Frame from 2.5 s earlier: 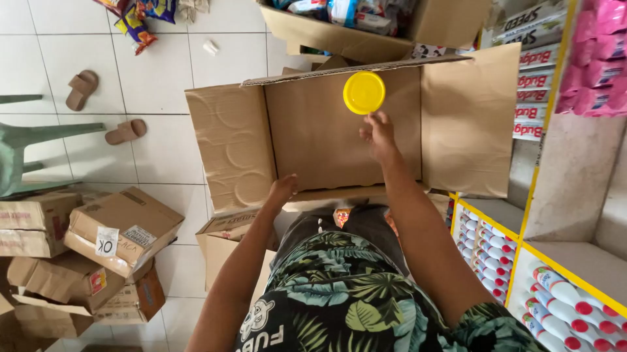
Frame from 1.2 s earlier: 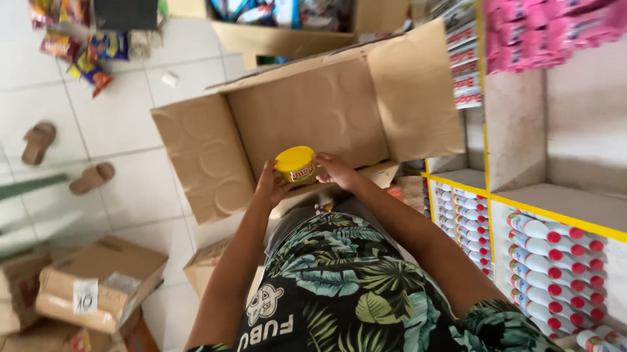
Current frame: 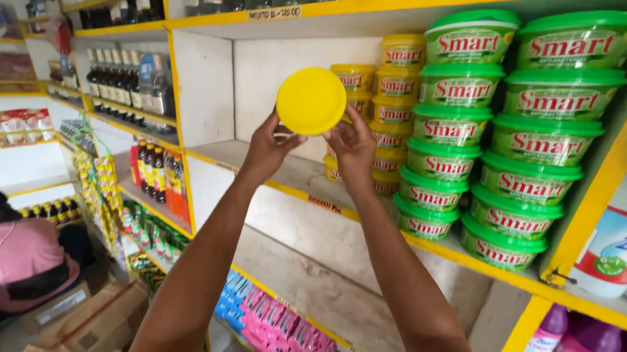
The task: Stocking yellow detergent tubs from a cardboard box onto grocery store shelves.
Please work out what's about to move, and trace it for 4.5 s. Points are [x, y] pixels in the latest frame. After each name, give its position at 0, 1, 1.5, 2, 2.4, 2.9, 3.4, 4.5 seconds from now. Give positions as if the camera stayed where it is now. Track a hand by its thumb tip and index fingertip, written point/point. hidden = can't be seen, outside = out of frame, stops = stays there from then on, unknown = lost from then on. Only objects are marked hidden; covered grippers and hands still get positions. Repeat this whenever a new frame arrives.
yellow Smart detergent tub: [312, 101] [345, 48] [350, 49] [347, 57] [347, 57] hidden hidden hidden
left hand: [306, 136]/[294, 106] [333, 58]/[328, 55] [335, 61]/[330, 61] [325, 70]/[333, 75] [285, 134]/[301, 135] outside outside outside
right hand: [326, 132]/[343, 104] [347, 79]/[361, 60] [337, 83]/[362, 62] [333, 89]/[358, 65] [293, 127]/[297, 112] outside outside outside

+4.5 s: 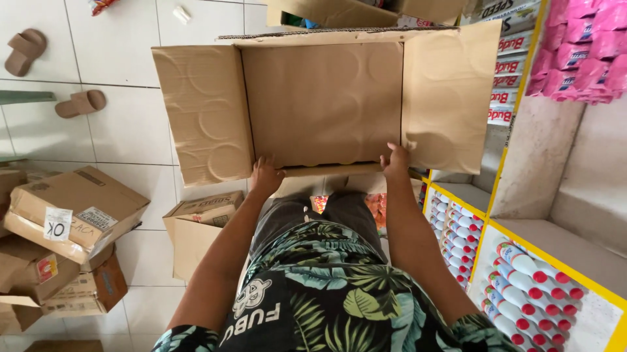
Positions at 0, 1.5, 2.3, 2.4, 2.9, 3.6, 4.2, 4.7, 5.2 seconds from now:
flat cardboard divider sheet: [323, 103] [100, 273] [194, 260] stops
yellow Smart detergent tub: hidden [340, 151] [340, 151] [340, 151] [340, 151] [335, 157] [331, 157] [328, 157] [379, 124]
left hand: [286, 171]/[272, 152] [89, 347]/[71, 340] [246, 209]/[244, 207] [243, 201]/[243, 199] [259, 181]/[256, 183] [304, 173]/[302, 172] [314, 150]/[316, 144] [314, 138]/[314, 149] [362, 95]/[365, 116]
right hand: [389, 141]/[395, 145] [327, 168]/[327, 166] [323, 169]/[325, 166] [333, 169]/[336, 165] [353, 152]/[363, 138] [340, 161]/[351, 156] [346, 145]/[345, 151] [350, 144]/[341, 161] [404, 142]/[395, 134]

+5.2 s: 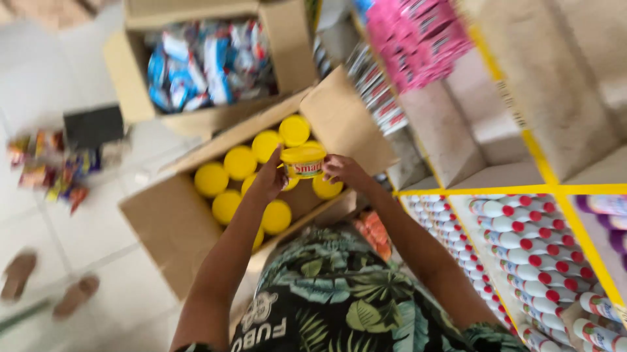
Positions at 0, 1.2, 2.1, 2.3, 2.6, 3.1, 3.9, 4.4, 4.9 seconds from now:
yellow Smart detergent tub: [304, 161] outside outside outside outside stops
yellow Smart detergent tub: [327, 186] [327, 186] [327, 186] [327, 186] [327, 186] [327, 186] [327, 186] [310, 178] [304, 187]
left hand: [278, 148]/[291, 161] outside outside outside outside [366, 139]/[364, 138] [279, 227]/[275, 224] [278, 222]/[277, 221] [291, 212]/[281, 202]
right hand: [327, 162]/[320, 162] outside outside outside outside [377, 165]/[376, 165] [320, 184]/[320, 177] [315, 174]/[312, 163] [311, 189]/[304, 186]

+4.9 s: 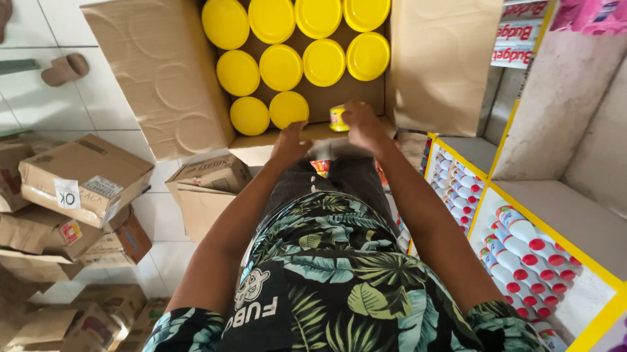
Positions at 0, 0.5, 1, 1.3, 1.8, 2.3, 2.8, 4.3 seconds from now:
yellow Smart detergent tub: [343, 117] [325, 122] [331, 126] [442, 58] hidden hidden hidden hidden
left hand: [312, 142]/[306, 121] [317, 119]/[314, 113] [315, 121]/[312, 119] [393, 68]/[396, 39] unknown
right hand: [351, 125]/[344, 119] [344, 110]/[345, 100] [353, 116]/[352, 106] [461, 104]/[502, 41] unknown

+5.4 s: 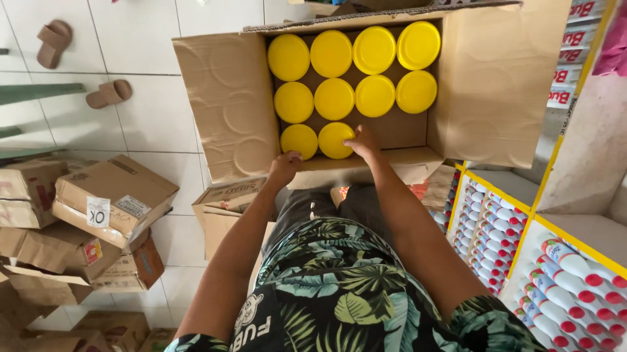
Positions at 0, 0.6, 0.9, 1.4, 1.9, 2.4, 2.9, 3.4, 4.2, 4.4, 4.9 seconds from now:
yellow Smart detergent tub: [336, 140] [343, 156] [334, 141] [345, 152] [383, 117] outside hidden hidden hidden hidden hidden
left hand: [297, 158]/[299, 154] [338, 167]/[333, 129] [331, 139]/[316, 140] [330, 133]/[332, 141] [364, 107]/[369, 101] unknown
right hand: [344, 142]/[356, 137] [351, 150]/[348, 138] [361, 137]/[355, 132] [361, 129]/[350, 137] [409, 130]/[399, 119] unknown

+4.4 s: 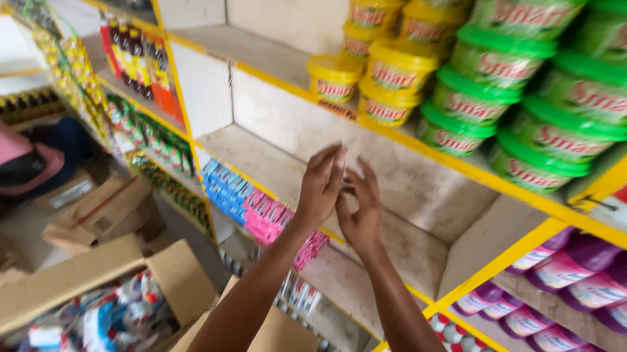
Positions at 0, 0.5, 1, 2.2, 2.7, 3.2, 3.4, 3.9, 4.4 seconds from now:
yellow Smart detergent tub: outside outside outside outside outside outside [217, 261] [301, 78] [324, 58]
left hand: [340, 163]/[342, 149] outside outside outside outside outside [199, 306]/[181, 256] [293, 113]/[277, 71] [309, 75]/[294, 50]
right hand: [342, 195]/[350, 168] outside outside outside outside outside/[184, 328] [227, 300]/[231, 239] [311, 109]/[322, 101] [314, 105]/[334, 71]

